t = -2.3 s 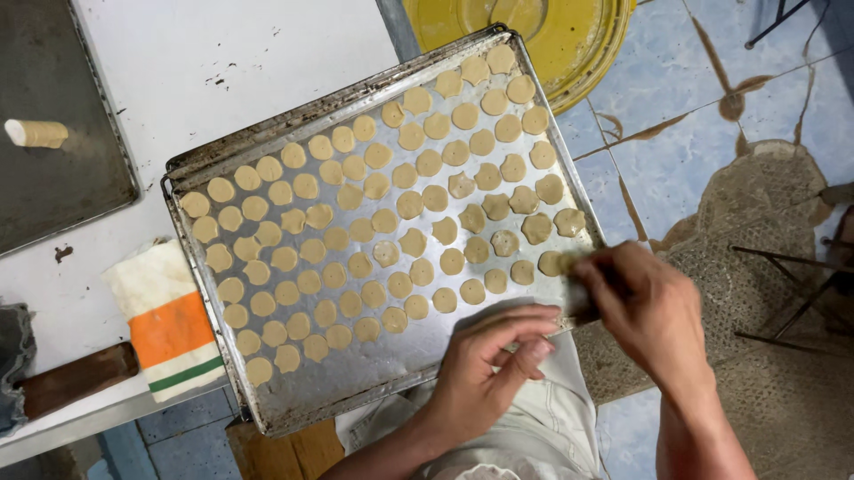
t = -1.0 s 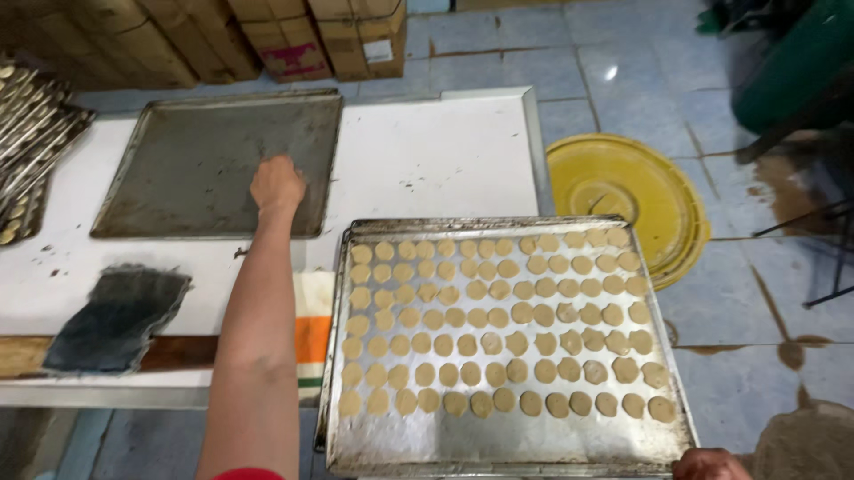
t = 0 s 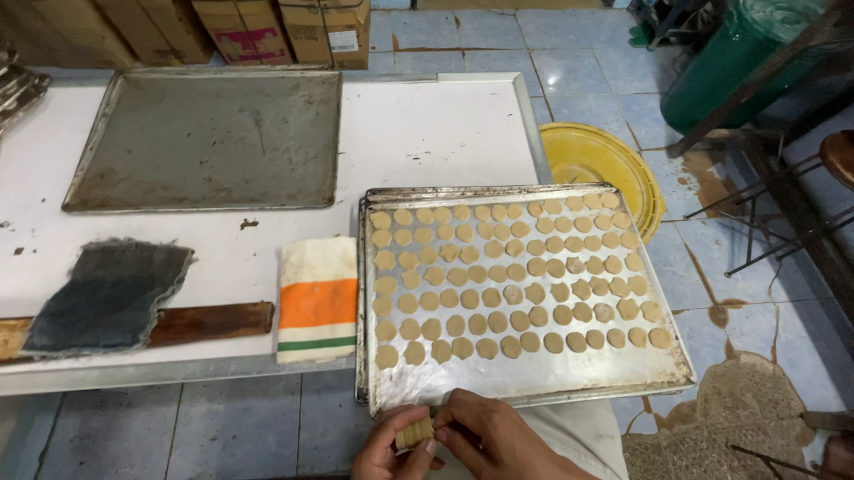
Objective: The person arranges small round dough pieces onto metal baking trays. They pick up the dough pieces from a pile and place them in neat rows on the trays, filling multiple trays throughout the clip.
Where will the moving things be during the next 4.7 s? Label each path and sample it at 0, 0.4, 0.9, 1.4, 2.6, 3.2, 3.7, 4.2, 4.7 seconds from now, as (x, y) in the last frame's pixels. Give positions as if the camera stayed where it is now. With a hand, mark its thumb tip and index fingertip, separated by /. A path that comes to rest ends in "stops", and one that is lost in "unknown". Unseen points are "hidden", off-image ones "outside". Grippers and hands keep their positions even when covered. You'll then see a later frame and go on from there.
stack of round dough slices: (414, 432) (362, 459) (366, 457) (383, 456) (451, 444) (484, 432) (510, 426) (539, 418) (557, 419)
left hand: (428, 441)/(424, 411) (370, 472)/(368, 440) (373, 466)/(367, 433) (390, 465)/(387, 435) (458, 454)/(462, 422) (490, 444)/(493, 415) (521, 434)/(524, 406) (552, 427)/(542, 410) (570, 424)/(566, 421)
right hand: (441, 437)/(445, 435) (435, 401)/(434, 396) (390, 444)/(401, 439) (403, 442)/(414, 432) (475, 436)/(480, 425) (512, 436)/(511, 428) (543, 409)/(546, 404) (581, 399)/(584, 397) (594, 408)/(593, 403)

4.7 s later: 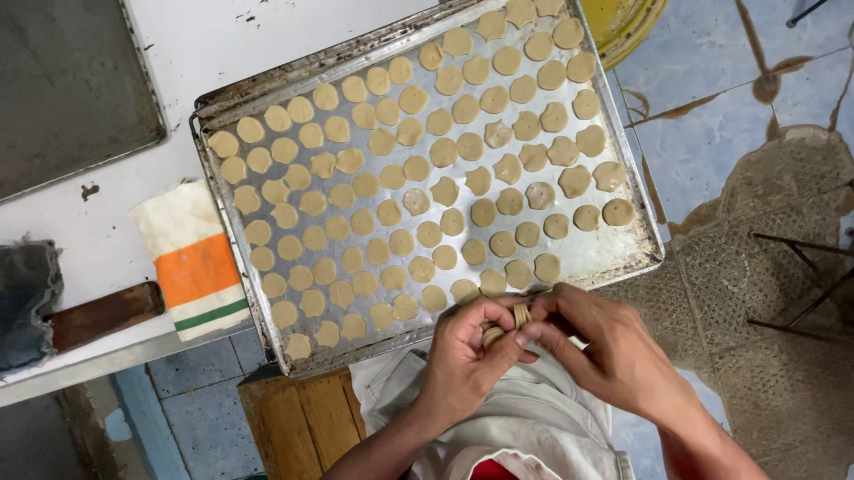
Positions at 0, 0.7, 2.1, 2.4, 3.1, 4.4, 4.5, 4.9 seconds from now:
stack of round dough slices: (511, 321) (574, 312) (203, 312) (145, 323) (110, 237) (222, 175) (287, 152) (215, 197)
metal baking tray filled with dough rounds: (424, 184) (424, 184) (433, 180) (414, 213) outside outside stops
left hand: (521, 333)/(517, 328) (579, 322)/(588, 321) (191, 327)/(190, 312) (125, 330)/(132, 312) (102, 246)/(102, 239) (206, 180)/(201, 164) (271, 155)/(273, 140) (206, 188)/(212, 152)
right hand: (545, 319)/(547, 308) (610, 307)/(613, 298) (668, 248)/(656, 230) (638, 317)/(606, 257) outside (657, 6)/outside (578, 21)/outside (278, 117)/(289, 112)

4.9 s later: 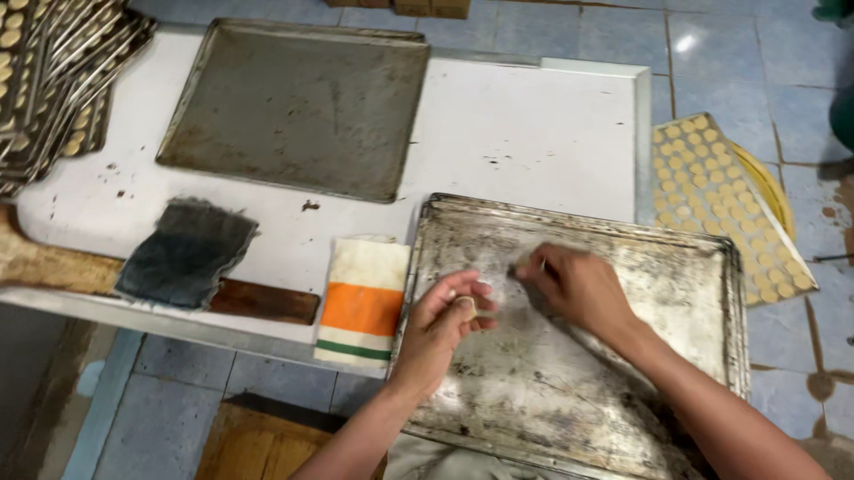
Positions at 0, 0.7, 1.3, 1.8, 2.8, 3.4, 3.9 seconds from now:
stack of round dough slices: (466, 308) (425, 239) (443, 249) (439, 241) (453, 250) hidden hidden
left hand: (471, 302)/(479, 274) (421, 241)/(412, 215) (438, 258)/(443, 256) (432, 248)/(438, 248) (448, 248)/(457, 250) (475, 262)/(488, 254) (430, 264)/(438, 249)
right hand: (527, 272)/(531, 270) (442, 255)/(439, 253) (449, 252)/(449, 258) (484, 220)/(484, 221) (496, 222)/(499, 224) (531, 228)/(543, 229) (528, 226)/(528, 221)

